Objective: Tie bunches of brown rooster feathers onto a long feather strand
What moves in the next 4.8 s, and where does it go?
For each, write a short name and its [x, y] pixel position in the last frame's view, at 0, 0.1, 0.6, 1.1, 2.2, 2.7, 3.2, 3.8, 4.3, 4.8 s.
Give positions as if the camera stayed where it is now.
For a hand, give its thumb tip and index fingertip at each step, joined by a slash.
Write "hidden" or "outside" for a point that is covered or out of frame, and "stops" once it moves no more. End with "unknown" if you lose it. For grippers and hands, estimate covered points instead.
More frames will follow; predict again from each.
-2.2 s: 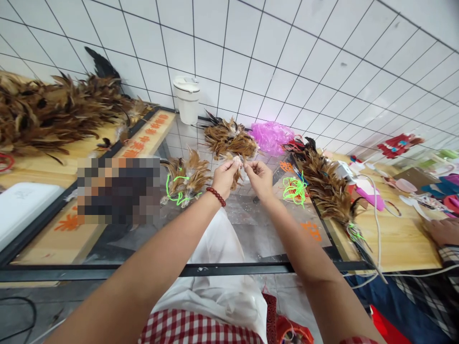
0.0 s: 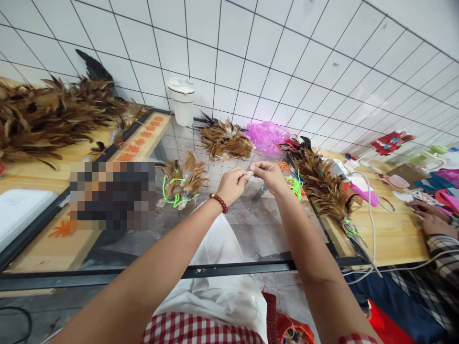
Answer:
small brown feather bunch: [245, 178] [245, 178] [237, 175] [241, 177] [245, 181] [237, 180] [236, 181] [237, 182] [237, 182] [242, 182]
short red cord: hidden hidden hidden hidden hidden hidden hidden hidden [298, 171] [285, 170]
bundle of neon green cords: [295, 186] [295, 186] [295, 186] [295, 186] [295, 186] [295, 186] [295, 186] [293, 192] [284, 176] [287, 179]
left hand: [248, 176]/[250, 183] [248, 177]/[250, 184] [242, 164]/[242, 171] [248, 168]/[246, 176] [253, 171]/[250, 177] [245, 168]/[243, 172] [244, 168]/[243, 172] [244, 169]/[242, 172] [244, 169]/[243, 172] [252, 172]/[250, 175]
right hand: [249, 168]/[250, 169] [249, 168]/[250, 169] [250, 168]/[251, 169] [248, 165]/[247, 164] [246, 165]/[248, 170] [285, 179]/[283, 179] [279, 178]/[279, 180] [290, 180]/[289, 180] [307, 158]/[307, 159] [292, 158]/[292, 158]

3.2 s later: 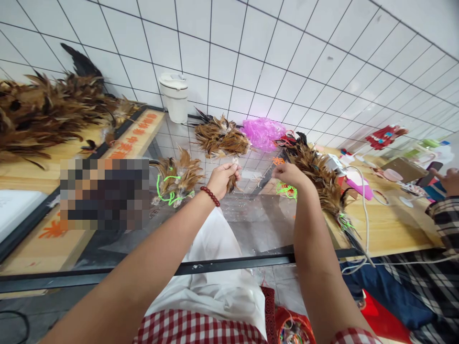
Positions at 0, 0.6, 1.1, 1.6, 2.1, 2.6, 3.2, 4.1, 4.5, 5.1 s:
small brown feather bunch: [232, 178] [233, 178] [233, 178] [237, 179] [234, 179] [234, 179] [233, 179] [237, 181] [238, 181] [241, 178]
short red cord: hidden hidden [293, 167] [280, 166] [251, 179] [249, 182] [252, 180] [245, 171] [244, 168] [247, 174]
bundle of neon green cords: [288, 190] [289, 188] [279, 172] stops
left hand: [240, 164]/[238, 169] [240, 165]/[238, 169] [239, 166]/[239, 169] [247, 169]/[245, 172] [243, 165]/[241, 171] [242, 165]/[240, 170] [241, 166]/[240, 170] [249, 171]/[244, 177] [247, 168]/[244, 175] [247, 177]/[246, 184]
right hand: [275, 174]/[275, 176] [286, 176]/[285, 177] [302, 153]/[302, 155] [287, 153]/[287, 153] [266, 172]/[264, 172] [258, 179]/[261, 175] [261, 177]/[259, 179] [244, 172]/[240, 166] [244, 165]/[244, 167] [248, 168]/[246, 172]

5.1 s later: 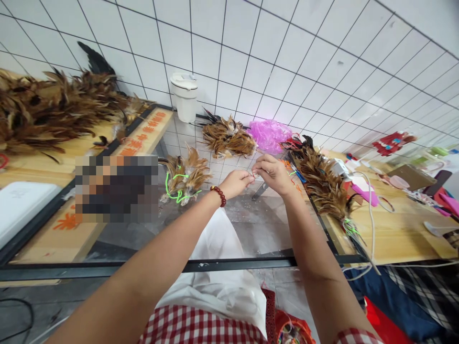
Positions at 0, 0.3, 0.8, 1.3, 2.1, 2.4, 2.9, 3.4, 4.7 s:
small brown feather bunch: [247, 179] [253, 185] [246, 178] [247, 179] [241, 185] [240, 186] [238, 181] [239, 180] [247, 178]
left hand: [253, 178]/[252, 185] [261, 184]/[257, 191] [252, 176]/[249, 183] [255, 175]/[254, 182] [250, 170]/[247, 174] [251, 170]/[246, 175] [248, 170]/[241, 171] [248, 168]/[243, 169] [254, 176]/[254, 181]
right hand: [255, 169]/[252, 173] [254, 171]/[255, 176] [253, 174]/[253, 178] [261, 167]/[263, 170] [259, 165]/[261, 168] [256, 169]/[257, 171] [258, 167]/[261, 170] [251, 169]/[254, 173] [253, 172]/[254, 175]

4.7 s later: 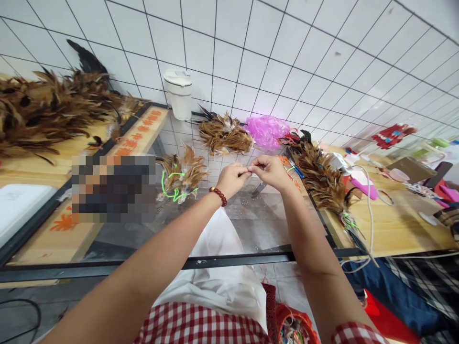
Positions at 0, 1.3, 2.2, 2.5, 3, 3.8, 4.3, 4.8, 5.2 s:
short red cord: [250, 170] [247, 165] [246, 167] [245, 166] [243, 164] [244, 164] [242, 162] [236, 163] [254, 157]
left hand: [251, 173]/[251, 178] [250, 166]/[247, 173] [244, 167]/[246, 175] [246, 165]/[245, 169] [241, 167]/[243, 167] [242, 163]/[247, 162] [239, 159]/[240, 163] [238, 160]/[237, 163] [248, 168]/[246, 175]
right hand: [250, 168]/[251, 172] [248, 160]/[253, 166] [248, 166]/[248, 170] [247, 164]/[249, 167] [240, 170]/[240, 163] [246, 162]/[246, 165] [248, 158]/[250, 162] [238, 166]/[239, 163] [254, 154]/[257, 159]

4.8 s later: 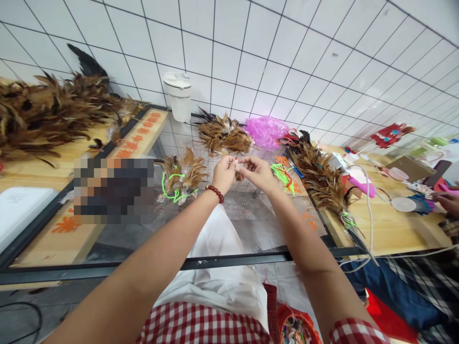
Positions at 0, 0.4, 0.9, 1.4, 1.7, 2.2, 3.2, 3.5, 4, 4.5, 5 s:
small brown feather bunch: [239, 173] [246, 172] [243, 135] [193, 170] stops
short red cord: [236, 163] [253, 157] [255, 147] [187, 192] stops
small brown feather bunch: hidden hidden hidden hidden hidden [237, 146] [243, 161] [246, 162] [246, 162] [242, 157] [241, 162]
left hand: [238, 160]/[236, 163] [247, 168]/[246, 176] [244, 172]/[245, 168] unknown
right hand: [237, 167]/[239, 164] [254, 154]/[257, 160] [258, 146]/[259, 148] [214, 159]/[215, 161] [257, 153]/[256, 153] [245, 155]/[242, 154] [259, 164]/[250, 159] [266, 161]/[259, 157] [261, 162]/[258, 163] [251, 153]/[253, 158] [248, 164]/[243, 164]

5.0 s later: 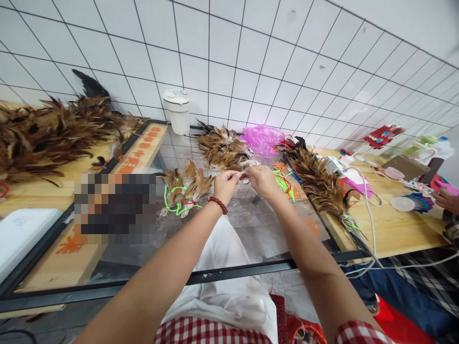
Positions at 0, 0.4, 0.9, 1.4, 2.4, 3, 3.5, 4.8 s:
left hand: [242, 174]/[241, 177] [234, 166]/[233, 167] [230, 164]/[228, 165] [230, 163]/[228, 165] [231, 166]/[228, 166] [235, 168]/[235, 172] [238, 167]/[238, 172] [239, 171]/[239, 179]
right hand: [248, 173]/[243, 173] [237, 179]/[236, 172] [252, 204]/[261, 185] [214, 240]/[221, 207] [320, 184]/[317, 172] [259, 168]/[261, 169] [248, 167]/[248, 170] [245, 173]/[243, 175]

